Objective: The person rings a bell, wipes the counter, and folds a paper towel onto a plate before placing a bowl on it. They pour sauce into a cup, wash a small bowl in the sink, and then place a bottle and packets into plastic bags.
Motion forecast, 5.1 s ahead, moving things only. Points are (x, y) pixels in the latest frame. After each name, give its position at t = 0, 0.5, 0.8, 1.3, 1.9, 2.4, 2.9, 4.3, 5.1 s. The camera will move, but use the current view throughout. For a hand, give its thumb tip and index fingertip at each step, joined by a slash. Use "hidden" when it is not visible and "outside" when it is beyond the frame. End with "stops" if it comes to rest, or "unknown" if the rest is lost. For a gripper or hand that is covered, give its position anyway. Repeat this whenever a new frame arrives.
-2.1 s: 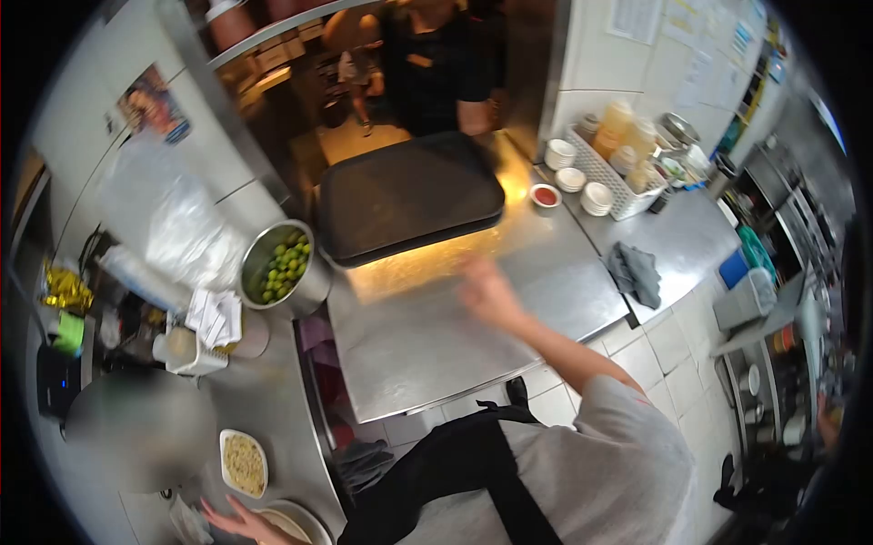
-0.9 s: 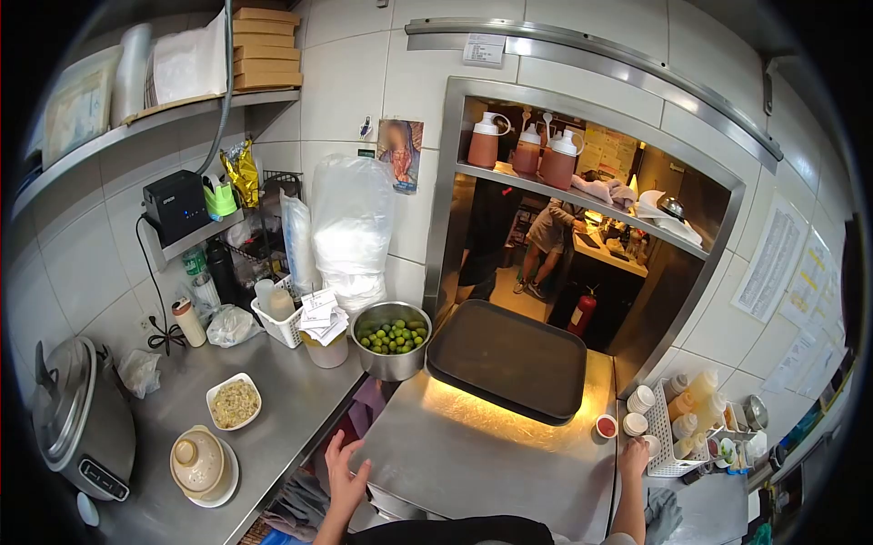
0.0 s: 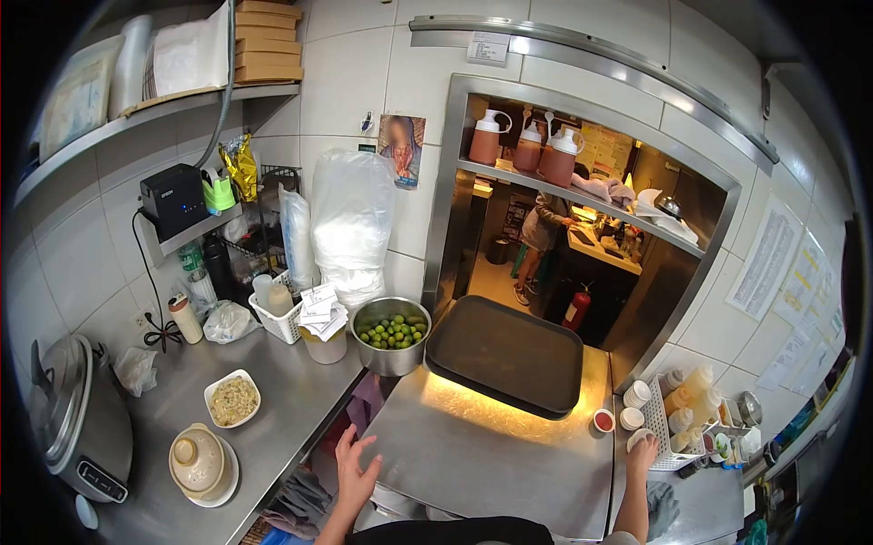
small white sauce cup: (638, 440) (608, 426) (546, 474) (533, 481) (456, 472) (455, 453) (435, 460) (491, 455) (556, 480)
large squeeze bottle of orange sauce: (687, 388) (687, 388) (687, 388) (677, 393) (707, 355) (654, 392) (546, 445) (569, 470) (630, 499)
right hand: (637, 442)/(638, 440) (607, 442)/(610, 437) (557, 480)/(565, 461) (683, 365)/(709, 355) (716, 335)/(741, 320) (694, 369)/(690, 356) (588, 424)/(595, 412) (555, 474)/(529, 442) (614, 502)/(604, 468)

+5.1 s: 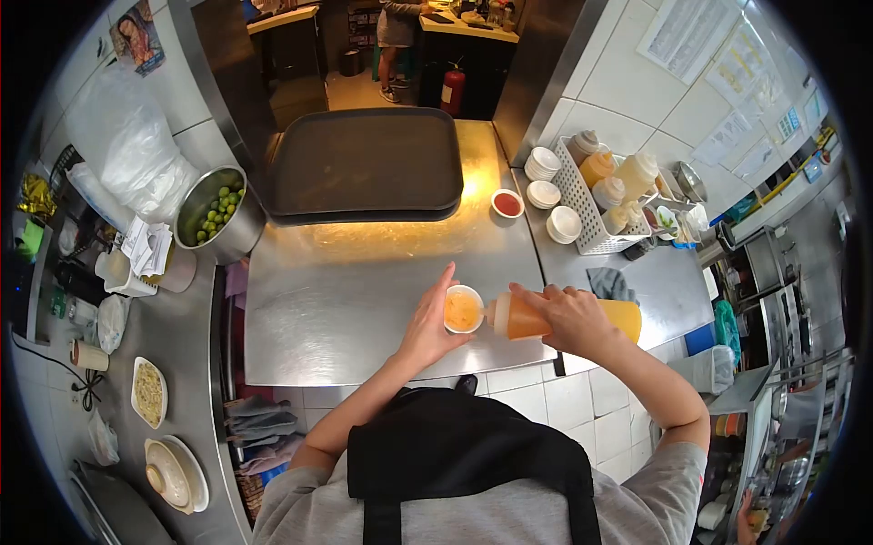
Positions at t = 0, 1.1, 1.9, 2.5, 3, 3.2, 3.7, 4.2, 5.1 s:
small white sauce cup: (461, 309) (516, 244) (516, 234) stops
large squeeze bottle of orange sauce: (570, 317) (698, 129) (612, 149) stops
grey cleaning cloth: (610, 285) (610, 285) (610, 285) (610, 285) (610, 285) (610, 285) (610, 285) (610, 285) (546, 309)
left hand: (470, 333)/(450, 260) (528, 259)/(516, 208) (529, 255)/(507, 200) (470, 306)/(430, 264) (415, 342)/(371, 305) (405, 349)/(354, 315) (364, 399)/(307, 372) (350, 411)/(295, 384) (325, 420)/(278, 395)
right hand: (550, 324)/(518, 281) (698, 126)/(721, 127) (629, 173)/(629, 166) (622, 160)/(623, 159) (651, 134)/(648, 134) (574, 183)/(571, 180) (525, 219)/(521, 220) (526, 222)/(522, 221) (523, 293)/(532, 275)

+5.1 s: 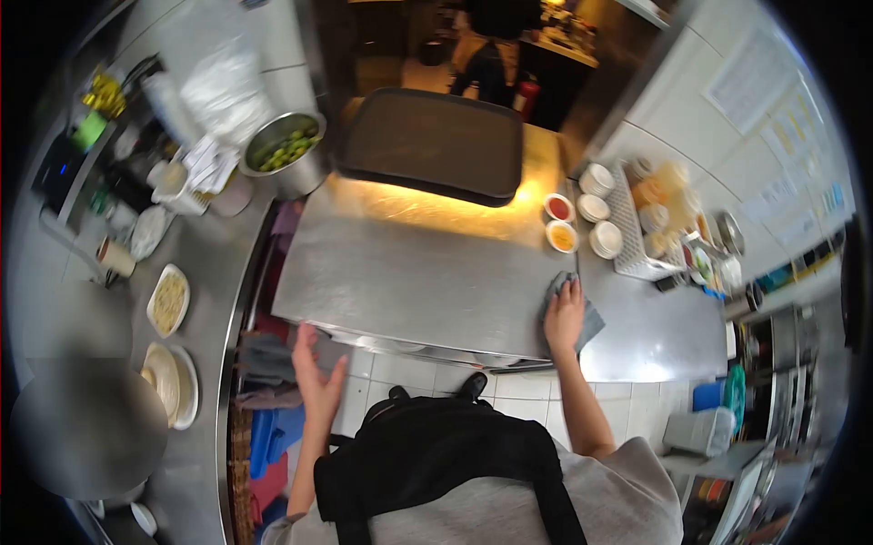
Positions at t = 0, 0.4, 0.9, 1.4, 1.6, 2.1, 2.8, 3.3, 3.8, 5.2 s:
grey cleaning cloth: (574, 311) (371, 276) (248, 294) (241, 401) (266, 512) (170, 479) outside hidden hidden outside
left hand: (343, 358)/(306, 321) (306, 410)/(260, 388) (328, 529)/(300, 540) (488, 513)/(496, 517) (472, 523)/(478, 523) outside outside outside outside outside
right hand: (556, 292)/(568, 278) (338, 274)/(341, 247) (231, 273)/(221, 263) (246, 391)/(234, 392) (240, 504)/(234, 503) (176, 509)/(164, 485) unknown

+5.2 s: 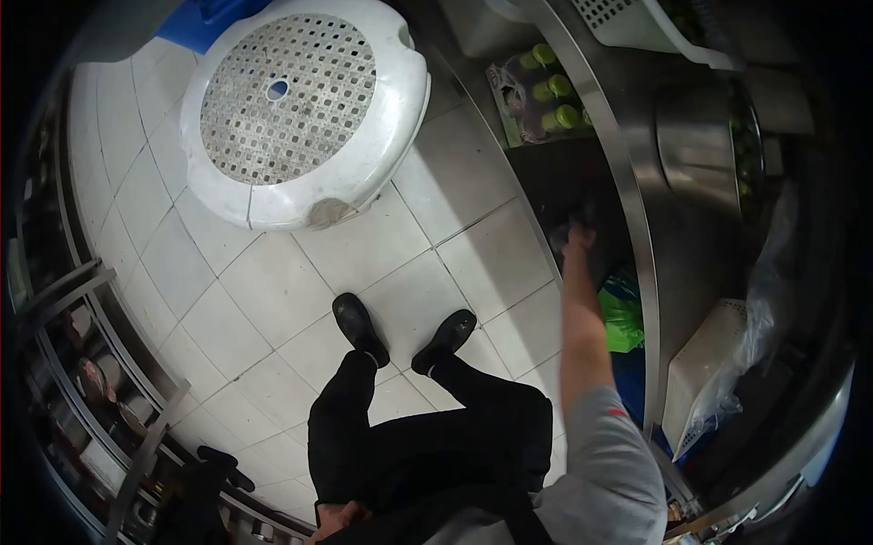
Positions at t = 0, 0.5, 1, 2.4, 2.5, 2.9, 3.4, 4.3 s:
grey cleaning cloth: (573, 232) (509, 382) hidden hidden hidden hidden hidden hidden
left hand: (371, 514)/(360, 511) (350, 505)/(346, 503) unknown
right hand: (563, 218)/(572, 207) (532, 372)/(521, 341) unknown

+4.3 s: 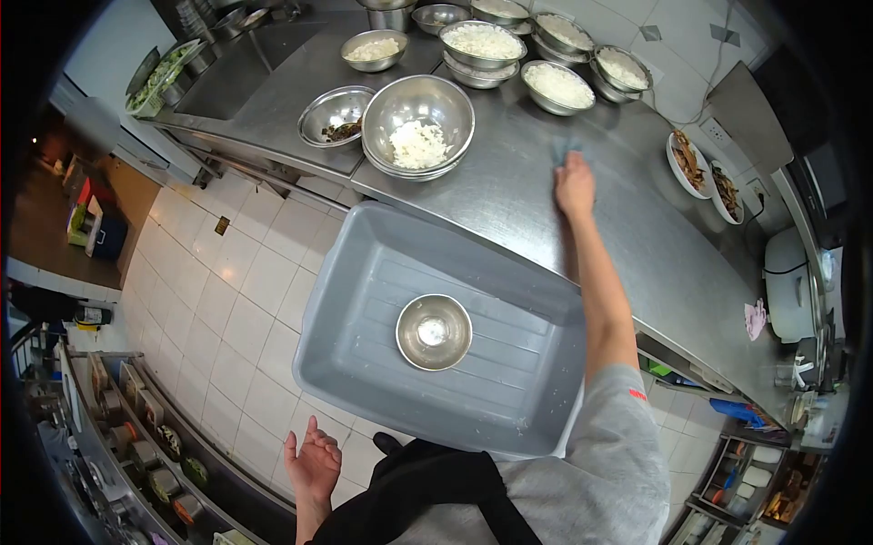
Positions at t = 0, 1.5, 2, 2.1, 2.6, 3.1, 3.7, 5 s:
grey cleaning cloth: (569, 158) (527, 161) (489, 163) (494, 176) (380, 220) (275, 122) (225, 118) (224, 101)
left hand: (292, 430)/(313, 417) (300, 423)/(316, 413) (280, 428)/(295, 420) (269, 422)/(284, 414) (173, 381)/(180, 373) (138, 269)/(146, 260) (137, 197)/(145, 193) (165, 112)/(172, 112)
right hand: (560, 171)/(575, 155) (525, 161)/(523, 141) (489, 152)/(478, 134) (495, 172)/(479, 155) (386, 234)/(382, 216) (262, 124)/(284, 105) (227, 106)/(231, 99) (226, 96)/(235, 91)

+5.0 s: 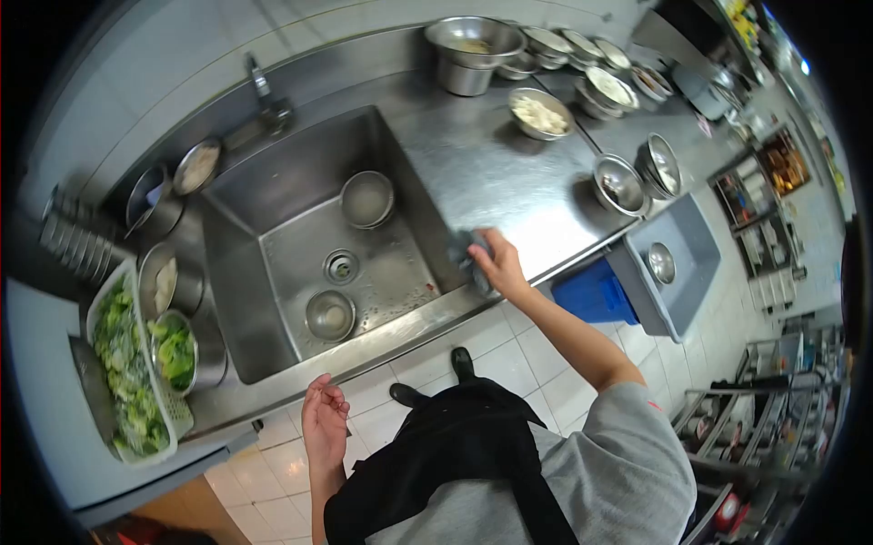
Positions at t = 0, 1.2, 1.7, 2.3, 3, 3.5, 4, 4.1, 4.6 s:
grey cleaning cloth: (472, 259) (341, 132) (277, 166) (319, 153) (284, 168) (303, 161) (341, 129) (327, 156) (290, 141)
left hand: (314, 389)/(325, 375) (296, 294)/(302, 283) (281, 236)/(284, 230) (313, 139)/(310, 143) (245, 125)/(253, 124) (270, 107)/(273, 109) (315, 153)/(306, 144) (307, 147)/(303, 138) (260, 141)/(291, 136)
right hand: (474, 250)/(479, 234) (332, 116)/(326, 107) (275, 151)/(270, 139) (329, 136)/(330, 125) (275, 129)/(277, 131) (277, 120)/(285, 122) (345, 94)/(351, 86) (346, 139)/(353, 123) (288, 143)/(293, 130)

